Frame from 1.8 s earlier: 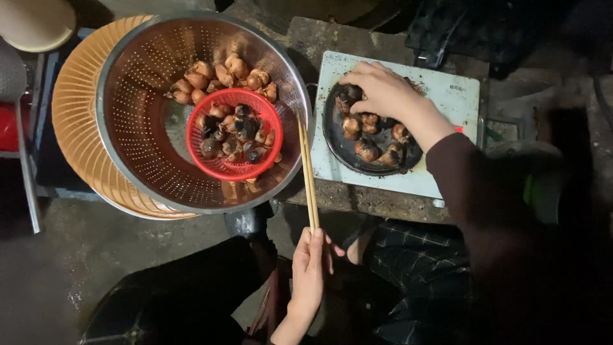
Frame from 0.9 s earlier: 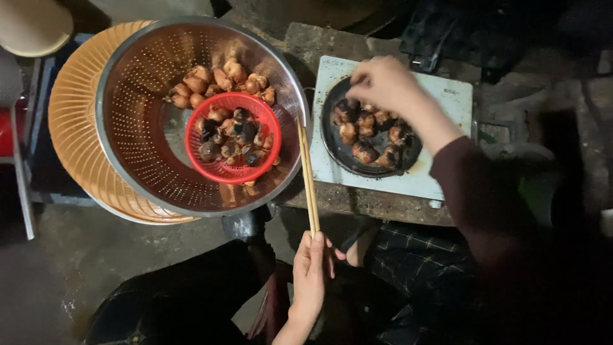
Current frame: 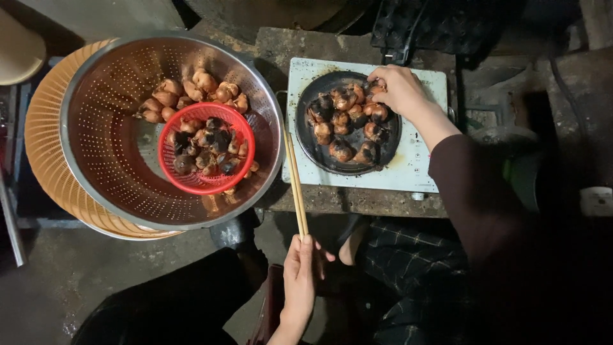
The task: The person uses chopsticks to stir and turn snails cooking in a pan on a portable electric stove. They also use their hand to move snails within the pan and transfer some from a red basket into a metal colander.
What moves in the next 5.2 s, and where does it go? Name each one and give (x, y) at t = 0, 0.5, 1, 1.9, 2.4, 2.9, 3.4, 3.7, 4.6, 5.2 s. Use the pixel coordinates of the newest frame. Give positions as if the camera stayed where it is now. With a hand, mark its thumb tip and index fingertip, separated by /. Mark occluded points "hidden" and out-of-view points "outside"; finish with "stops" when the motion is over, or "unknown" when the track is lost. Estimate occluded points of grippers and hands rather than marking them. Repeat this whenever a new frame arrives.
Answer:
pair of wooden chopsticks: (296, 186) (296, 186) (293, 187) (296, 188) (300, 188) (284, 186) (328, 189) (448, 126) (390, 133) (446, 114)
charred shallot with loose skin: (377, 87) (360, 88) (358, 87) (375, 92) stops
left hand: (306, 238)/(319, 251) (306, 239)/(319, 252) (304, 237)/(316, 251) (306, 239)/(318, 253) (310, 240)/(322, 252) (296, 238)/(308, 252) (325, 249)/(339, 262) (330, 257)/(357, 243) (335, 252)/(354, 244) (336, 252)/(354, 246)
right hand: (375, 97)/(370, 80) (359, 108)/(351, 79) (355, 101)/(347, 73) (383, 84)/(378, 80) (379, 119)/(374, 110) (374, 95)/(365, 93) (323, 219)/(315, 206) (416, 110)/(411, 123) (367, 113)/(374, 123) (443, 93)/(429, 108)

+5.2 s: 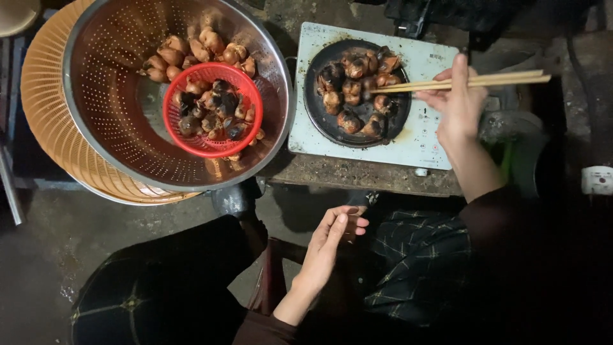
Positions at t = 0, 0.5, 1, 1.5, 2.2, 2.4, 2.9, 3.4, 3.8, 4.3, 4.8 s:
pair of wooden chopsticks: (460, 83) (431, 75) (452, 73) (461, 64) (418, 66) (402, 82) (436, 71) (434, 60) (432, 59) (488, 47) (335, 194)
browned shallot: (354, 65) (354, 65) (354, 65) (354, 65) (354, 79) (354, 78) (351, 76) (349, 69) (353, 74) stops
left hand: (342, 215)/(359, 212) (341, 214)/(357, 210) (340, 214)/(354, 210) (341, 214)/(356, 211) (339, 214)/(355, 210) (339, 213)/(356, 209) (342, 214)/(357, 209) (342, 214)/(356, 210) (341, 214)/(356, 211) (341, 212)/(355, 210) (309, 204)/(345, 224)
right hand: (460, 60)/(443, 76) (410, 58)/(412, 72) (448, 51)/(433, 71) (443, 46)/(440, 54) (391, 55)/(389, 64) (374, 77)/(374, 76) (447, 47)/(426, 67) (421, 39)/(411, 46) (409, 42)/(407, 62) (475, 20)/(458, 39) (326, 184)/(307, 179)

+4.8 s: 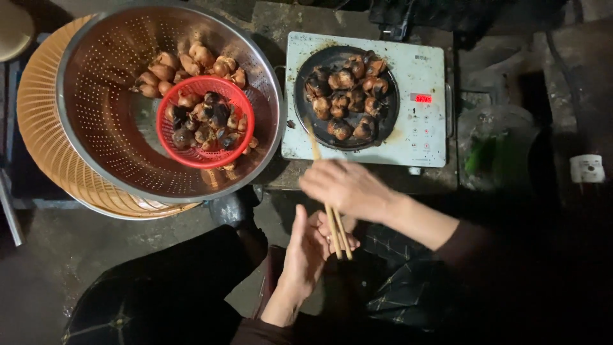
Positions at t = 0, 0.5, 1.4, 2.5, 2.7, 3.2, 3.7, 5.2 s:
pair of wooden chopsticks: (329, 196) (306, 179) (305, 176) (308, 179) (309, 179) (310, 179) (311, 180) (313, 184)
left hand: (302, 207)/(339, 226) (325, 215)/(327, 203) (327, 213)/(326, 203) (330, 217)/(329, 206) stops
right hand: (319, 187)/(299, 183) (292, 180)/(278, 172) (381, 117)/(371, 99) (376, 122)/(381, 103) (380, 116)/(374, 101) (380, 119)/(382, 112) (395, 106)/(396, 98) (363, 140)/(357, 116)

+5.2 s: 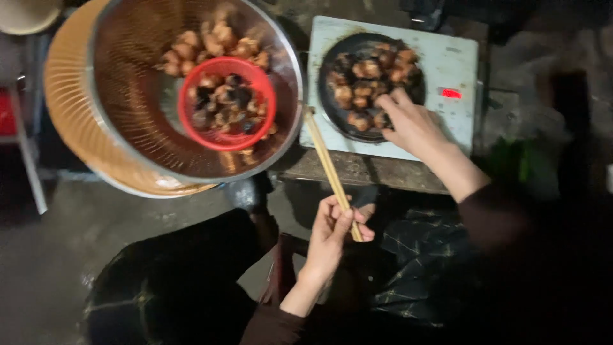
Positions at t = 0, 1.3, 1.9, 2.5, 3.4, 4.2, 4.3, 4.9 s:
charred shallot with loose skin: (405, 57) (405, 57) (405, 57) (405, 57) (404, 54) (411, 43) (416, 40) (425, 87)
half-charred shallot: (382, 118) (232, 131) stops
round scorched shallot: (359, 120) (359, 121) (360, 120) (376, 121) (373, 111) stops
right hand: (386, 133)/(381, 108) (365, 129)/(354, 121) (359, 130)/(366, 114) (387, 123)/(389, 124) (402, 59)/(410, 49) (422, 42)/(422, 41) (432, 37)/(429, 37) (436, 76)/(428, 83)

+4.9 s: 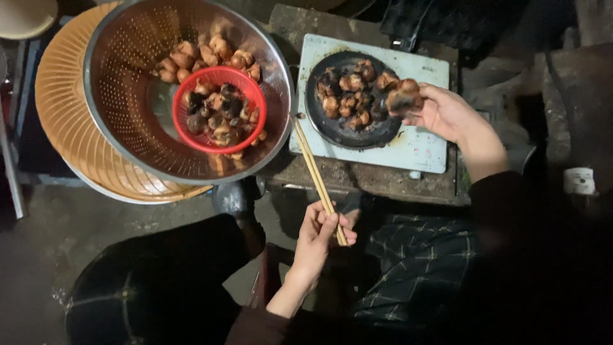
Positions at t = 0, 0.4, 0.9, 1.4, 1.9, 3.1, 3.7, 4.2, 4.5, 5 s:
pair of wooden chopsticks: (318, 179) (318, 179) (320, 179) (318, 178) (316, 178) (314, 176) (318, 178) (318, 178) (318, 179) (390, 129)
charred shallot with loose skin: (404, 98) (377, 128) (378, 122) hidden hidden hidden hidden hidden hidden hidden
left hand: (333, 214)/(333, 206) (333, 215)/(333, 205) (334, 215)/(335, 205) (333, 212)/(332, 207) (333, 209)/(332, 203) (330, 207)/(331, 202) (334, 211)/(333, 204) (333, 211)/(334, 204) (334, 212)/(334, 204) (365, 233)/(374, 212)
right hand: (414, 88)/(407, 94) (383, 121)/(385, 131) (370, 134)/(384, 117) (395, 89)/(402, 69) (376, 80)/(377, 74) (392, 75)/(383, 62) (380, 120)/(385, 103) (381, 123)/(386, 104) (382, 122)/(384, 101) (387, 142)/(383, 143)

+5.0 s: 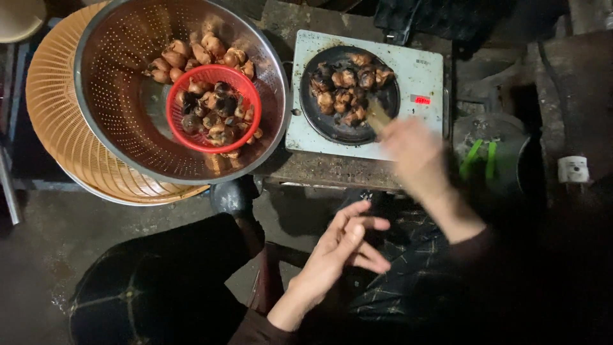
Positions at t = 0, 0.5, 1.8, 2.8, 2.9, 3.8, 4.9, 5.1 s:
pair of wooden chopsticks: (383, 123) (437, 100) (300, 177) (295, 177) stops
browned shallot: (383, 76) (383, 76) (383, 76) (367, 75) stops
dark charred shallot: (377, 105) (381, 106) (244, 106) stops
left hand: (361, 227)/(370, 206) (349, 224)/(352, 209) (328, 211)/(328, 204) (325, 209)/(321, 211) (326, 208)/(323, 211) (326, 209)/(324, 210) stops
right hand: (381, 137)/(377, 137) (431, 80)/(427, 93) (310, 153)/(307, 143) (355, 80)/(366, 64) (363, 81)/(363, 74) (408, 68)/(397, 54) (359, 67)/(360, 64) (356, 64)/(358, 61)

